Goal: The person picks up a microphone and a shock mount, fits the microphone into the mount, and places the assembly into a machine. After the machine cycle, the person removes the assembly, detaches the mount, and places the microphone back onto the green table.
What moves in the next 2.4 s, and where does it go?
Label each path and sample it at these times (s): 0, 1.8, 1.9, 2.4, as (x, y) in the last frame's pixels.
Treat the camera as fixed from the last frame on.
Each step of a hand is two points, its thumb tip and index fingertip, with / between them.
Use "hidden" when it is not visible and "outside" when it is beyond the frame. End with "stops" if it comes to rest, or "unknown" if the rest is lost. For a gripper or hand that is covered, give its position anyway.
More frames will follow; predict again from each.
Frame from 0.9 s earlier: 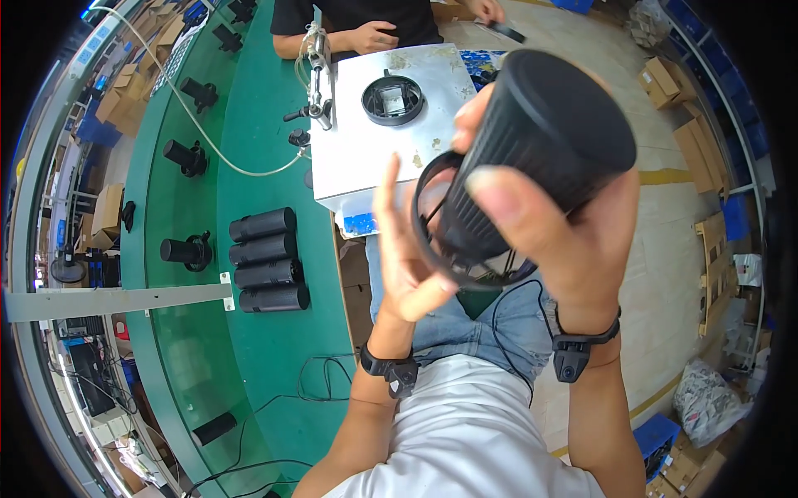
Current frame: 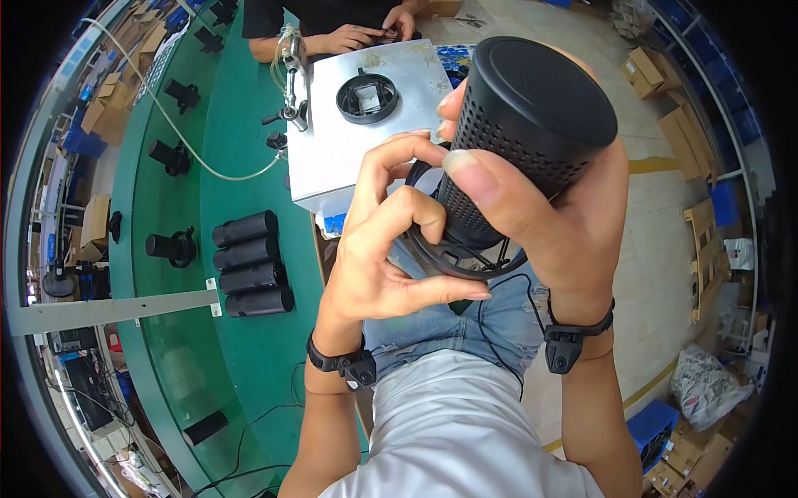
black perforated cylindrical microphone: (521, 139) (556, 276) (558, 273) (561, 247)
black ring shock mount: (468, 222) (462, 271) (464, 271) (471, 259)
left hand: (482, 300)/(428, 241) (454, 299)/(419, 171) (467, 303)/(429, 175) (497, 310)/(399, 187)
right hand: (466, 166)/(487, 72) (528, 384)/(584, 111) (532, 383)/(586, 114) (599, 315)/(600, 116)

